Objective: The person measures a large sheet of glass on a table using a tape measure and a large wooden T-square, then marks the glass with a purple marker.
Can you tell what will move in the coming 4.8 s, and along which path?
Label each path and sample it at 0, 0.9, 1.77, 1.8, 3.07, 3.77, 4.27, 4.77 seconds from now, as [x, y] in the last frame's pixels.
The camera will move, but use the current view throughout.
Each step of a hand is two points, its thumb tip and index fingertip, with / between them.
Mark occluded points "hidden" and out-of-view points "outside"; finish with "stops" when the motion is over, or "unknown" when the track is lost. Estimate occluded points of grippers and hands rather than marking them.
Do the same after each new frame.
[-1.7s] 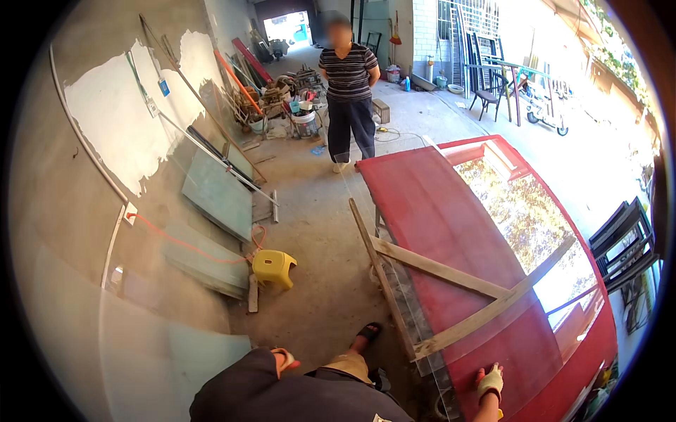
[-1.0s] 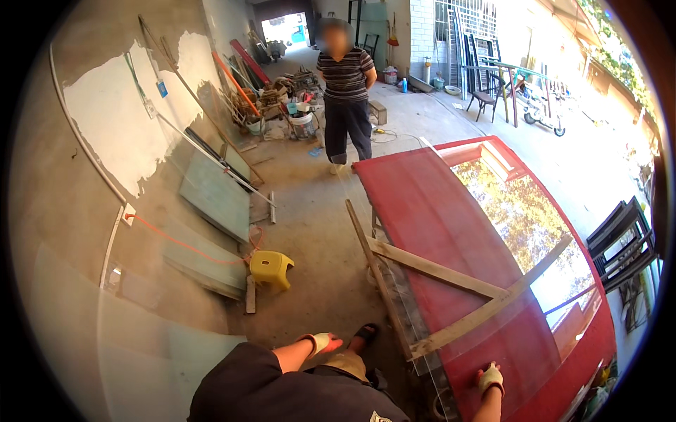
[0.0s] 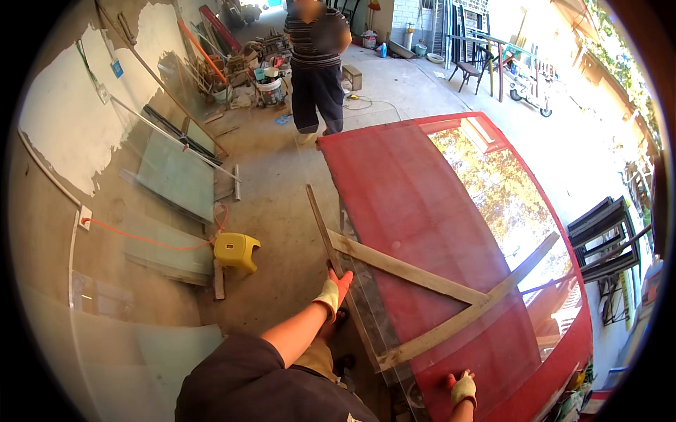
yellow tape measure: [469, 417] [469, 417] [469, 417] [469, 417] [469, 417] [469, 408] outside outside
right hand: [450, 378]/[470, 371] [455, 360]/[471, 357] [322, 369]/[284, 353] [314, 381]/[280, 359] outside [460, 411]/[472, 402] outside outside

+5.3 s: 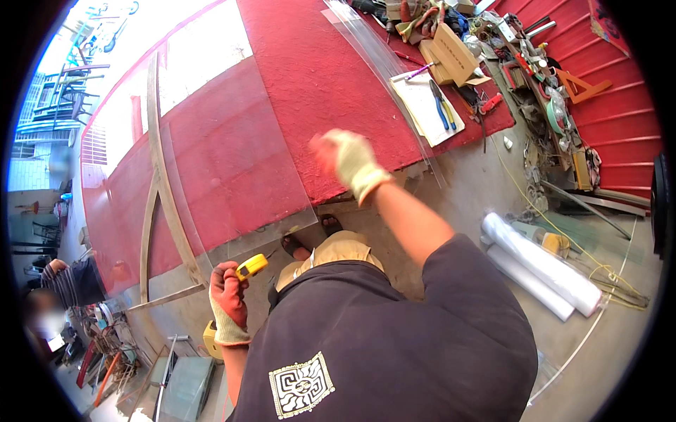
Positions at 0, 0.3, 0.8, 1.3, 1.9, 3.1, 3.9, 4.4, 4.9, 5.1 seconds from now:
yellow tape measure: [252, 266] [230, 282] [224, 286] [237, 289] [220, 287] [337, 211] [315, 208] [305, 203] [221, 195] [202, 198]
purple marker pen: [419, 71] [419, 71] [390, 75] [274, 136] [273, 148] stops
large wooden T-square: [166, 195] [166, 195] [166, 195] [166, 195] [166, 195] [166, 195] [166, 195] [166, 195] [187, 182] [185, 182]
left hand: [231, 274]/[234, 267] [221, 299]/[224, 294] [227, 304]/[231, 301] [227, 295]/[230, 292] [214, 280]/[217, 276] [117, 317]/[118, 296] [158, 304]/[152, 291] [175, 307]/[179, 303] [187, 289]/[197, 296] [185, 289]/[196, 296]
right hand: [323, 141]/[321, 147] [402, 71]/[414, 72] [400, 62]/[408, 70] [267, 157]/[278, 151] [208, 269]/[213, 253] [320, 220]/[332, 214] [325, 212]/[340, 207] [293, 205]/[307, 203] [211, 198]/[226, 197] [193, 201]/[208, 199]

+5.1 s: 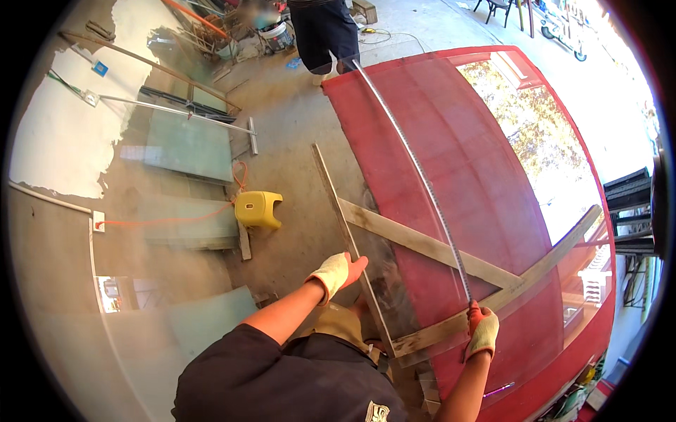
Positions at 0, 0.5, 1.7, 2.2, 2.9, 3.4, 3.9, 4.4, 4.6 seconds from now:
yellow tape measure: [476, 314] [471, 300] [483, 335] [480, 336] [481, 337] [481, 340] [482, 348] stops
large wooden T-square: [497, 300] [504, 295] [484, 282] [483, 281] [488, 279] [490, 281] [486, 273] stops
left hand: [364, 264]/[348, 265] [365, 271]/[350, 267] [352, 232]/[346, 232] [351, 231]/[349, 234] [350, 230]/[350, 235] [352, 231]/[351, 236] [347, 222]/[345, 229] stops
right hand: [475, 303]/[472, 317] [470, 290]/[470, 305] [481, 325]/[483, 333] [477, 327]/[481, 335] [479, 326]/[481, 334] [479, 329]/[482, 336] [479, 339]/[481, 346] stops

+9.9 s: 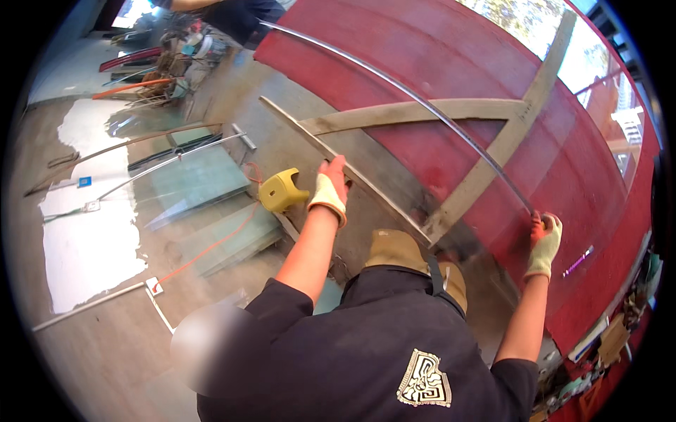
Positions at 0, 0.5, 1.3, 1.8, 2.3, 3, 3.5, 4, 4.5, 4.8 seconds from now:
yellow tape measure: [542, 223] [540, 220] [538, 221] [537, 218] [538, 217] [536, 215] [528, 206] [521, 200] stops
left hand: [338, 162]/[329, 162] [337, 160]/[342, 163] [334, 155]/[341, 159] [333, 155]/[337, 161] [329, 157]/[335, 159] [320, 189]/[323, 194] [337, 248]/[335, 243] [338, 232]/[335, 227] [344, 240]/[340, 233] [343, 243]/[339, 236]
right hand: [535, 211]/[540, 214] [530, 209]/[538, 215] [530, 209]/[535, 214] [528, 210]/[534, 215] [530, 206]/[537, 214] [529, 206]/[536, 211] [524, 199]/[530, 202] [520, 194]/[529, 196] stops

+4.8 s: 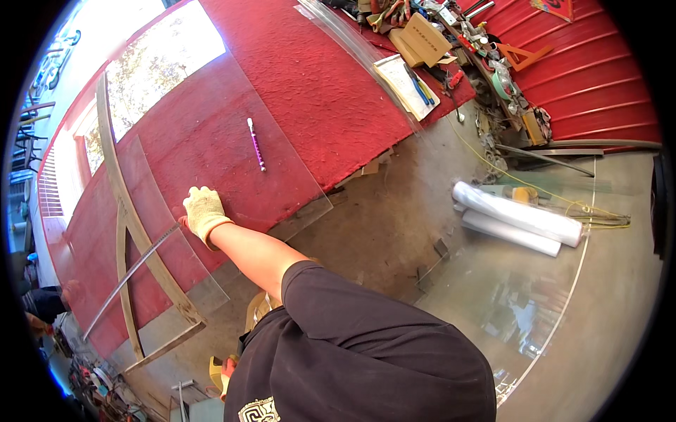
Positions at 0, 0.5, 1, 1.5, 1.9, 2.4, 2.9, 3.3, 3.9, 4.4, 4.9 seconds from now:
yellow tape measure: [188, 219] [192, 217] [199, 209] [202, 205] [215, 220] [198, 268] [213, 250] [229, 224] [222, 221] [211, 225] [199, 230]
left hand: [240, 360]/[236, 360] [246, 359]/[248, 360] [249, 353]/[254, 353] [238, 351]/[244, 348] [226, 358]/[232, 356] [223, 357]/[225, 354] [168, 382]/[165, 384] [112, 338]/[106, 336] [135, 257]/[126, 245] [136, 256]/[127, 243] [140, 258]/[131, 246]
right hand: [183, 222]/[191, 207] [188, 217]/[200, 206] [193, 211]/[204, 199] [201, 205]/[212, 192] [203, 219]/[215, 213] [187, 256]/[198, 262] [198, 224]/[200, 239] [222, 189]/[224, 197] [224, 189]/[235, 183] [164, 184]/[163, 173] [135, 151]/[129, 148]

